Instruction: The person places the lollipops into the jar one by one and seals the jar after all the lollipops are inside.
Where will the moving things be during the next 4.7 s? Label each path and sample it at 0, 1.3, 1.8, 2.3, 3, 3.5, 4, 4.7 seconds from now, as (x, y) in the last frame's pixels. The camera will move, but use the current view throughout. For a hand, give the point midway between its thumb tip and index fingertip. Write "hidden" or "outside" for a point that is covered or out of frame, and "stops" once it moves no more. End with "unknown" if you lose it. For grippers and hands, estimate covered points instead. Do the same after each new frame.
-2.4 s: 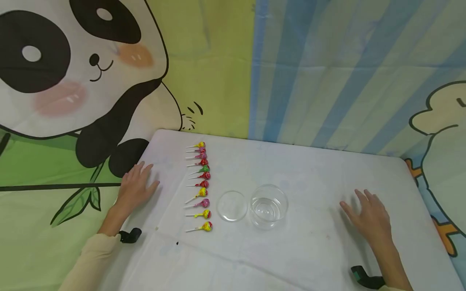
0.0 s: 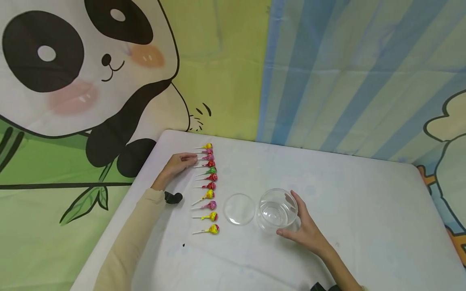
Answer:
pink lollipop: (208, 158) (204, 158) (202, 153) (204, 150) (248, 184) (265, 201) (266, 197) (271, 212)
left hand: (194, 158) (191, 158) (187, 155) (187, 154) (229, 182) (247, 195) (253, 194) (240, 194)

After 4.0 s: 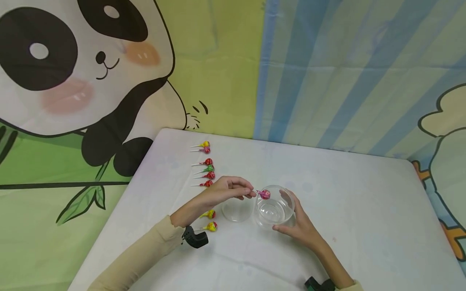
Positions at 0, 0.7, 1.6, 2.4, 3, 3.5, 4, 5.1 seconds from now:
pink lollipop: (264, 194) (268, 209) stops
left hand: (250, 192) (238, 191) (193, 190) (189, 193) (189, 194) (194, 196) stops

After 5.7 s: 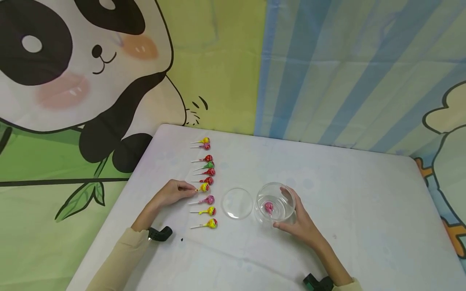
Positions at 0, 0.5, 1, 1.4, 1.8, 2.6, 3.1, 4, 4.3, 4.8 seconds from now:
yellow and red lollipop: (203, 188) (209, 183) (232, 187) (242, 189) (257, 193) (266, 195) (266, 196) (259, 209) stops
left hand: (193, 193) (200, 190) (221, 193) (229, 194) (242, 196) (253, 196) (251, 193) (207, 203) (195, 206) (195, 195)

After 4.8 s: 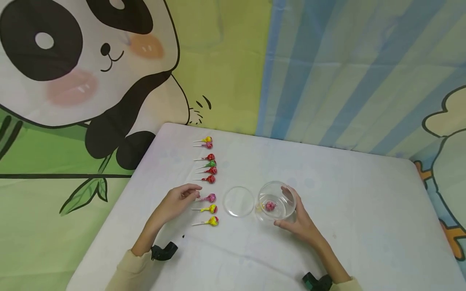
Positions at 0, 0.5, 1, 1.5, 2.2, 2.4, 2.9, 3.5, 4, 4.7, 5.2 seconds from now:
green lollipop: (210, 164) (210, 164) (210, 164) (212, 165) (214, 164) (214, 164) (217, 161) (240, 176) (263, 191) (272, 195) (272, 214)
left hand: (197, 193) (196, 169) (196, 170) (196, 168) (199, 165) (198, 164) (201, 161) (220, 173) (241, 184) (251, 188) (255, 187)

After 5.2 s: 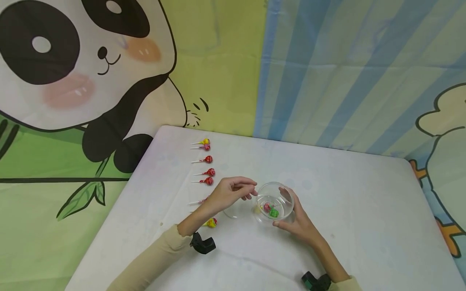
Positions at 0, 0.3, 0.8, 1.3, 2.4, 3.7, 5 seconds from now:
left hand: (253, 188) (240, 188) (212, 196) (188, 211) (190, 213) stops

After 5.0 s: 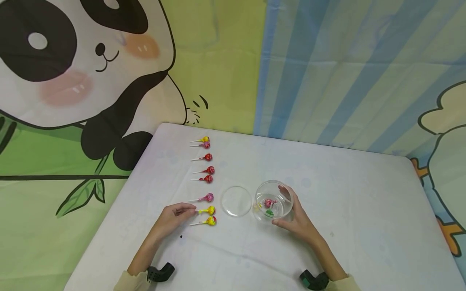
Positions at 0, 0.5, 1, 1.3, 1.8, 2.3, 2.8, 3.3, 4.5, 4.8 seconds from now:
yellow and red lollipop: (209, 210) (206, 208) (207, 207) (207, 207) (208, 208) (223, 204) (248, 198) (261, 193) (269, 209) (269, 209)
left hand: (193, 211) (189, 208) (189, 209) (190, 209) (190, 208) (204, 204) (229, 197) (244, 190) (221, 200) (211, 200)

